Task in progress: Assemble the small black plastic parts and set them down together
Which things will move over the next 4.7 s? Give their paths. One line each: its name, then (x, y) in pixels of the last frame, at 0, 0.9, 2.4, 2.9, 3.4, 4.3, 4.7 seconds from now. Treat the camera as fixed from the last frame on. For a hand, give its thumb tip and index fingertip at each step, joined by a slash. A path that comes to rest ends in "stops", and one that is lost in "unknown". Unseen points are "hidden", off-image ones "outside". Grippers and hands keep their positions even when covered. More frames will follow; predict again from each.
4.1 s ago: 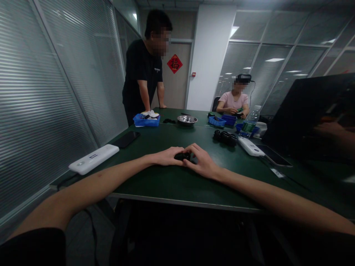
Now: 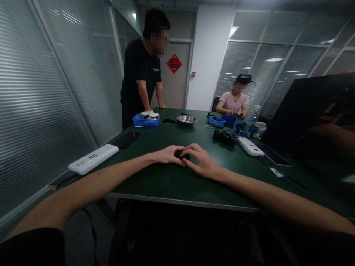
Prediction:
left hand: (186, 166)/(188, 158) (186, 166)/(187, 158) (186, 166)/(188, 158) (186, 165)/(187, 159) (186, 166)/(186, 159) (185, 166)/(194, 153) (186, 165)/(194, 151)

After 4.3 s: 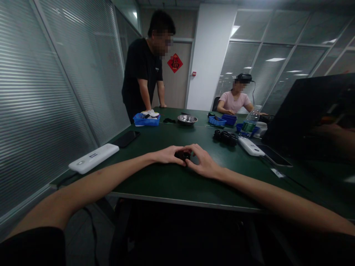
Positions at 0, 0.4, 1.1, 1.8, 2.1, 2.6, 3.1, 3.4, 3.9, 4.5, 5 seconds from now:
left hand: (186, 166)/(194, 153) (186, 165)/(194, 151) (183, 154)/(182, 145) (184, 154)/(179, 144) stops
right hand: (186, 161)/(182, 152) (185, 161)/(182, 152) (191, 157)/(188, 147) (187, 157)/(189, 148) (187, 157)/(189, 148) (187, 157)/(189, 147) (187, 157)/(189, 148) (187, 157)/(189, 148) (187, 157)/(189, 148) (188, 156)/(189, 148) (194, 150)/(189, 142)

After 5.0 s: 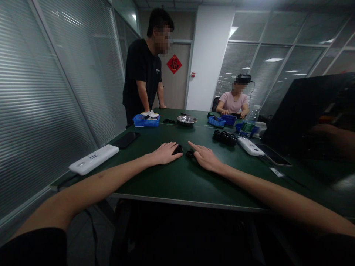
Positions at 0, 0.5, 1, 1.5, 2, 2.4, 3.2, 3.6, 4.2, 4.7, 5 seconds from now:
small black plastic part: (178, 149) (178, 149) (177, 150) (176, 147) hidden hidden (150, 133) stops
small black plastic part: (190, 154) (183, 141) (181, 148) hidden hidden hidden (150, 130) stops
left hand: (183, 154)/(179, 145) (183, 154)/(180, 145) (183, 154)/(179, 147) (179, 149)/(181, 134) (177, 153)/(191, 137) (178, 155)/(192, 141) (187, 163)/(193, 151) unknown
right hand: (194, 151)/(189, 143) (185, 145)/(181, 138) (183, 151)/(177, 141) (179, 148)/(173, 140) (154, 140)/(149, 128) (152, 134)/(149, 125) (190, 159)/(183, 155) (190, 159)/(182, 154) (212, 137)/(210, 131) (219, 136)/(220, 132) (220, 135)/(219, 133)

